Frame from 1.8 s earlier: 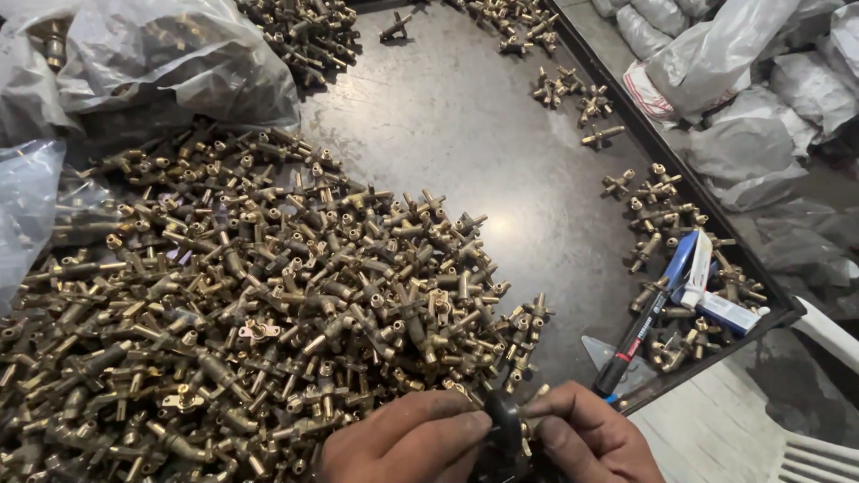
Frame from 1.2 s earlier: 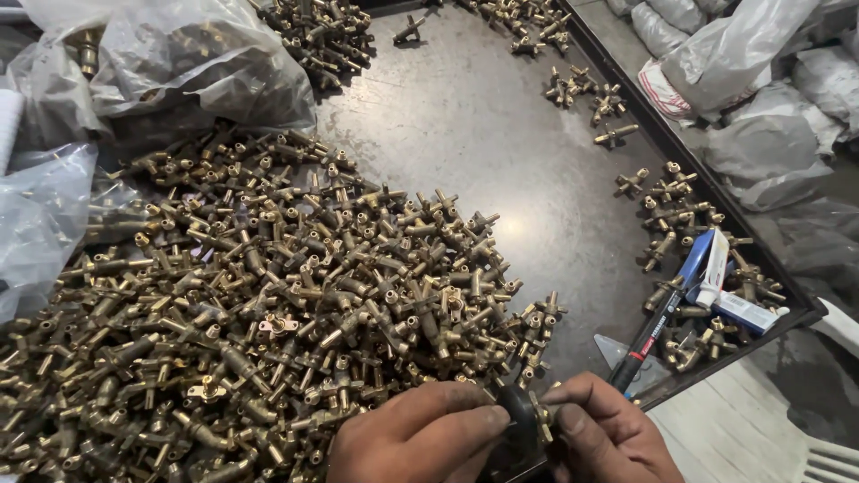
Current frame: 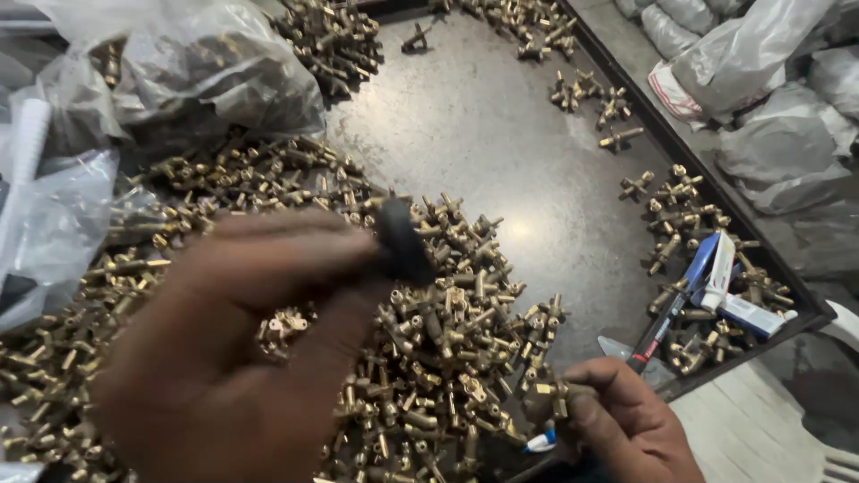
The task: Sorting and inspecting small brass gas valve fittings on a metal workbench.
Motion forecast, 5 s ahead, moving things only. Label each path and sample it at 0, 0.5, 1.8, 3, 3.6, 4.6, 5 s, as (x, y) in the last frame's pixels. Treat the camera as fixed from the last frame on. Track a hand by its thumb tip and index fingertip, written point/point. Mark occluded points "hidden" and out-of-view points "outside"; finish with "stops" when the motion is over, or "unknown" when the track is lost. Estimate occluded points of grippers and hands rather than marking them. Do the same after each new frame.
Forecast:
black round knob: (401, 243) (529, 411) (520, 422) (511, 416) (520, 419) hidden hidden
brass valve fitting: (560, 393) (560, 420) (539, 430) (567, 393) (552, 431) (545, 426) hidden
left hand: (405, 292)/(382, 257) (513, 430)/(510, 406) (483, 467)/(500, 439) (489, 436)/(483, 412) (504, 449)/(498, 422) unknown
right hand: (582, 409)/(570, 387) (570, 423)/(555, 406) (552, 419)/(540, 434) (591, 406)/(578, 381) (571, 448)/(556, 421) (562, 422)/(548, 426) (634, 203)/(653, 182)

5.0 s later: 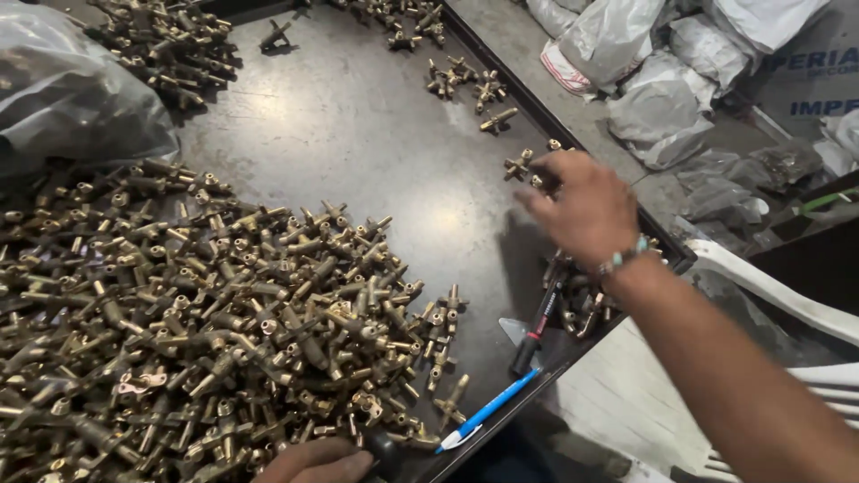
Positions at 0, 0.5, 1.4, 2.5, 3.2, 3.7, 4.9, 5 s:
black round knob: hidden hidden (407, 452) (372, 449) (402, 471) (401, 439) (378, 454) (381, 452)
brass valve fitting: (518, 165) (494, 177) (450, 424) (385, 333) hidden hidden hidden hidden
brass valve fitting: hidden hidden hidden hidden (532, 190) (442, 409) (440, 361) hidden
right hand: (520, 193)/(535, 170) (499, 182)/(508, 166) (468, 415)/(455, 421) (442, 338)/(438, 301) (521, 201)/(535, 180) (473, 395)/(461, 377) (460, 382)/(448, 363) (447, 361)/(435, 309)

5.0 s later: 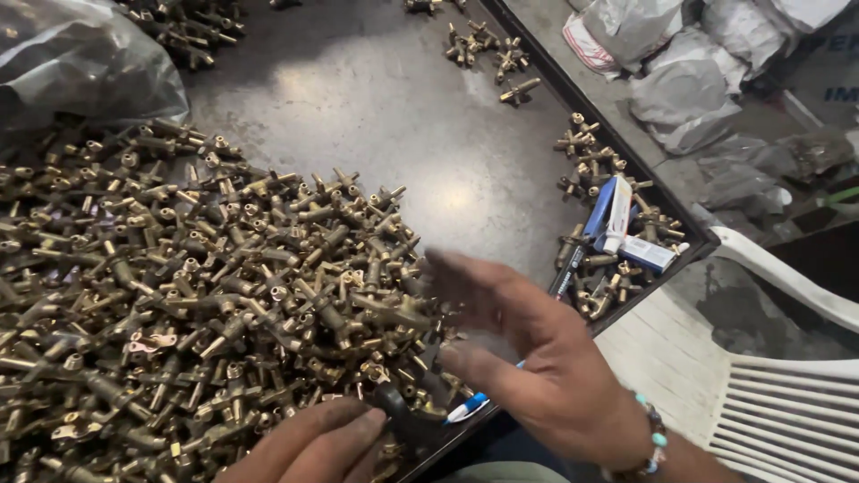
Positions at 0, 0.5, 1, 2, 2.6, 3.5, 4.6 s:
black round knob: (391, 409) (420, 418) (425, 409) (413, 411) (418, 409) (406, 429) (386, 430)
brass valve fitting: hidden (573, 177) (499, 271) (447, 399) (452, 399) (440, 416) (418, 422)
left hand: (370, 440)/(370, 417) (406, 444)/(404, 423) (410, 437)/(399, 409) (394, 433)/(391, 404) (389, 430)/(394, 402) (374, 470)/(386, 434) (361, 458)/(357, 427)
right hand: (462, 322)/(452, 271) (587, 181)/(574, 166) (524, 276)/(518, 265) (472, 410)/(468, 389) (474, 414)/(467, 386) (464, 421)/(451, 398) (431, 432)/(424, 397)

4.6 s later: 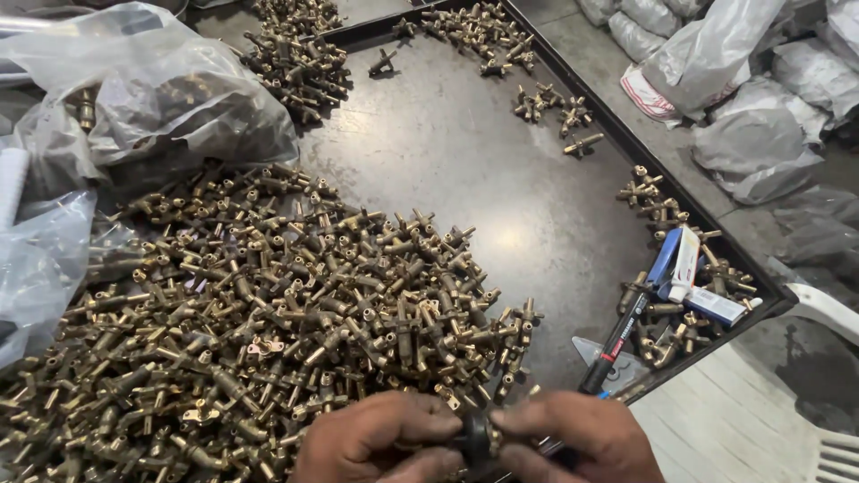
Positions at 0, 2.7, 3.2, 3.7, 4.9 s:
black round knob: (475, 437) hidden hidden hidden (491, 411)
brass valve fitting: hidden (654, 206) (585, 231) (576, 306) (525, 415)
brass valve fitting: hidden hidden (587, 256) (567, 262) (567, 262)
right hand: (511, 448)/(504, 415) (673, 217)/(665, 190) (580, 239)/(588, 224) (575, 313)/(573, 298) (544, 432)/(543, 404)

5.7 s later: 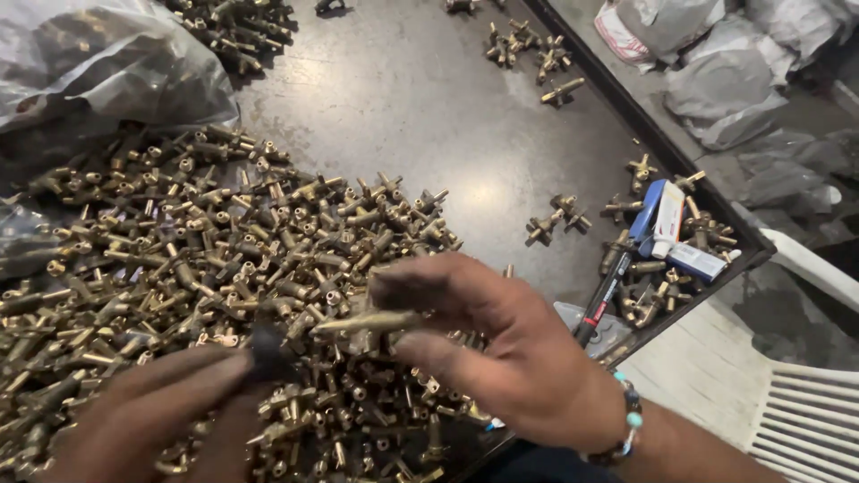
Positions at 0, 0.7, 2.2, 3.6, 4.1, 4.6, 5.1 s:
black round knob: (267, 354) (374, 341) (236, 330) (429, 331) (426, 328) (429, 343) (388, 335)
brass valve fitting: (541, 229) (509, 236) hidden hidden hidden hidden hidden
brass valve fitting: (569, 213) (569, 213) (569, 213) (478, 319) (471, 326) (469, 341) (431, 322)
left hand: (269, 394)/(248, 363) (357, 368)/(347, 340) (222, 358)/(205, 322) (408, 355)/(401, 323) (402, 359)/(394, 325) (403, 365)/(397, 333) (347, 371)/(354, 336)
right hand: (426, 319)/(416, 278) (532, 250)/(530, 219) (482, 220)/(493, 178) (513, 329)/(500, 307) (495, 341)/(471, 314) (482, 350)/(466, 321) (437, 319)/(421, 323)

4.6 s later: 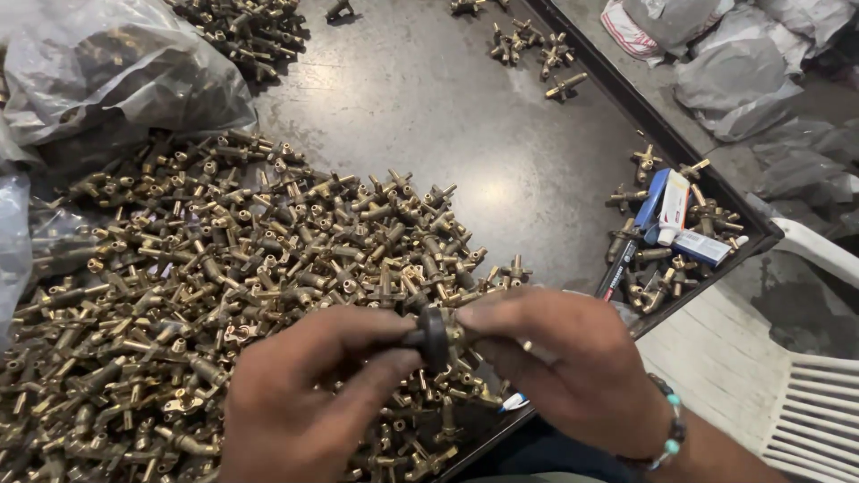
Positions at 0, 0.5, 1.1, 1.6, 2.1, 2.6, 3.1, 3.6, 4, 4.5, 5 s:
black round knob: (431, 338) (393, 332) (327, 315) (464, 316) (488, 331) (439, 344) (292, 308) (365, 323) (480, 324) (468, 353) (469, 346)
brass valve fitting: (464, 333) (427, 317) hidden hidden hidden hidden hidden hidden hidden hidden hidden
brass valve fitting: (624, 197) (624, 197) (629, 193) (543, 273) (520, 316) (470, 332) hidden hidden hidden hidden hidden
brass valve fitting: (646, 160) (646, 160) (646, 160) (646, 160) (646, 160) (646, 160) (663, 164) (627, 158) (523, 315) (499, 347) (511, 336)
left hand: (406, 360)/(400, 329) (353, 366)/(359, 332) (311, 340)/(301, 309) (443, 342)/(436, 308) (462, 350)/(457, 318) (408, 377)/(414, 343) (297, 336)/(279, 305) (357, 351)/(346, 317) (457, 345)/(450, 315) (447, 373)/(444, 339) (443, 369)/(445, 342)
right hand: (482, 344)/(465, 317) (439, 316)/(425, 320) (643, 201)/(643, 185) (574, 280)/(557, 265) (537, 326)/(515, 316) (473, 328)/(464, 341) (660, 173)/(647, 152) (622, 176)/(633, 159) (547, 318)/(535, 297) (527, 363)/(529, 339) (520, 357)/(519, 336)

